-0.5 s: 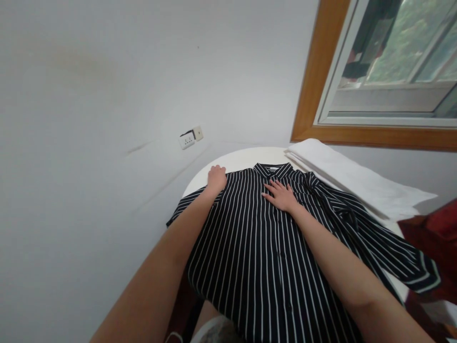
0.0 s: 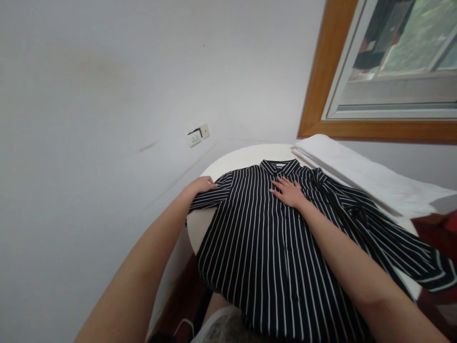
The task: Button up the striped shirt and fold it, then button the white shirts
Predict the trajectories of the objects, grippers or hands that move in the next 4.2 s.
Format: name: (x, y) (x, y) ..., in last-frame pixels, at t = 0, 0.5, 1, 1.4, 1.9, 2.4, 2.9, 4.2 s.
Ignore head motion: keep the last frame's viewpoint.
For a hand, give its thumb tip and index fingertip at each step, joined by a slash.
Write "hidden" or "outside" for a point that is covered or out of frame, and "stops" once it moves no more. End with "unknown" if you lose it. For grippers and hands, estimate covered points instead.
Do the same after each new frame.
left hand: (217, 185)/(212, 186) (204, 191)/(200, 190) (250, 179)/(249, 173) (257, 173)/(259, 174) (229, 177)/(233, 173) (233, 179)/(234, 173) (237, 179)/(230, 180) (230, 177)/(230, 173)

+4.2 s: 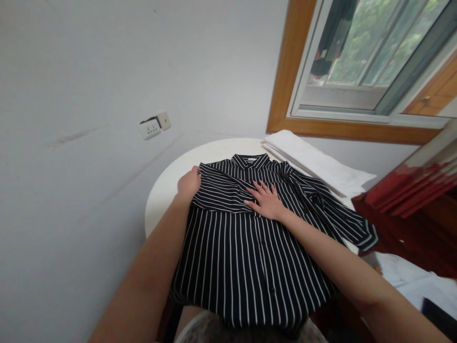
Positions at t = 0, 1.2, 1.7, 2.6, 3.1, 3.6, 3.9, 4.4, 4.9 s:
black shirt with white stripes: (254, 227) (242, 226) (247, 225) (247, 226) (245, 226) stops
left hand: (200, 175)/(199, 171) (233, 184)/(229, 177) (233, 184)/(228, 177) (233, 184)/(228, 178) (230, 181)/(227, 176) (223, 176)/(222, 173) (218, 174)/(220, 173) (215, 172)/(218, 172) (221, 173)/(222, 179)
right hand: (246, 202)/(247, 189) (243, 188)/(243, 180) (298, 173)/(301, 173) (294, 161)/(298, 161) (256, 177)/(257, 178) (288, 179)/(290, 180) (290, 187)/(292, 185) (267, 167)/(272, 171) (244, 174)/(245, 178)

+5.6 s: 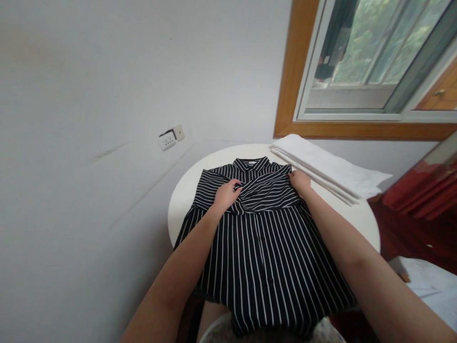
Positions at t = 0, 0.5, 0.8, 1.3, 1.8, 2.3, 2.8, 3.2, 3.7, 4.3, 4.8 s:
black shirt with white stripes: (260, 231) (260, 229) (261, 231) (265, 236) (267, 234) (267, 235) (267, 234) (269, 233) (264, 233) (261, 225) (260, 226)
left hand: (241, 188)/(240, 184) (243, 190)/(242, 185) (245, 188)/(246, 181) (273, 214)/(270, 196) (277, 208)/(276, 192) (275, 209)/(275, 193) (271, 209)/(272, 193) (271, 209)/(272, 194) (270, 202)/(270, 187) (237, 163)/(233, 166) (242, 165)/(236, 167)
right hand: (290, 174)/(292, 177) (268, 186)/(274, 178) unknown

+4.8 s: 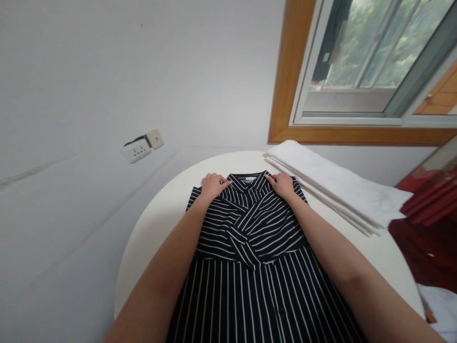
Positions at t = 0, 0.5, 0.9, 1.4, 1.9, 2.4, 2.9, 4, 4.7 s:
black shirt with white stripes: (256, 263) (256, 263) (259, 265) (264, 278) (269, 304) (273, 326) (268, 300) (263, 275) (264, 278)
left hand: (232, 181)/(226, 182) (233, 181)/(229, 181) (232, 174)/(227, 174) (226, 217)/(236, 209) (221, 260)/(237, 255) (212, 288)/(236, 286) (241, 249)/(241, 222) (237, 207)/(234, 190) (223, 220)/(232, 212)
right hand: (267, 177)/(271, 180) (268, 177)/(270, 176) (269, 176)/(272, 162) (292, 210)/(275, 192) (310, 256)/(284, 248) (326, 320)/(300, 291) (278, 241)/(273, 216) (270, 196)/(267, 188) (293, 213)/(279, 208)

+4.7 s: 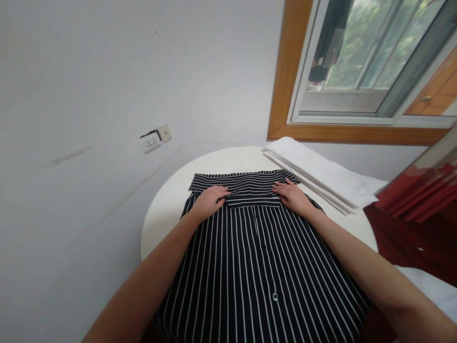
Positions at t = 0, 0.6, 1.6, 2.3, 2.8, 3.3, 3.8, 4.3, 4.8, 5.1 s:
left hand: (223, 199)/(231, 194) (224, 199)/(230, 197) (228, 192)/(229, 198) (242, 185)/(239, 179) unknown
right hand: (283, 196)/(271, 192) (284, 197)/(272, 191) (278, 195)/(273, 199) (245, 184)/(246, 177) (264, 179)/(270, 173) (276, 177)/(275, 172) (288, 214)/(273, 202) (285, 211)/(274, 204) (287, 215)/(278, 210) (288, 219)/(275, 215)

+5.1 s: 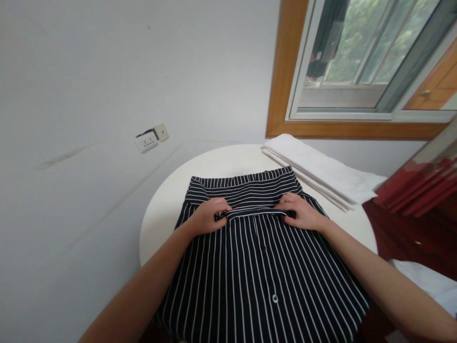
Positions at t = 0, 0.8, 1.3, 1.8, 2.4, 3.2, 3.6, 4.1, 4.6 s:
black shirt with white stripes: (257, 246) (258, 248) (257, 249) (258, 246) (255, 236) (253, 230) (252, 228) (251, 225) (249, 221)
left hand: (224, 217)/(232, 214) (228, 193)/(228, 189) (224, 190)/(216, 181) (224, 187)/(216, 179) (223, 180)/(216, 173) (222, 177)/(216, 170) (221, 175)/(215, 168) (221, 173)/(215, 167) (218, 170)/(215, 164)
right hand: (286, 217)/(274, 213) (276, 196)/(270, 196) (263, 188)/(266, 177) (268, 182)/(273, 174) (264, 176)/(269, 168) (262, 173)/(267, 166) (264, 171)/(266, 166) unknown

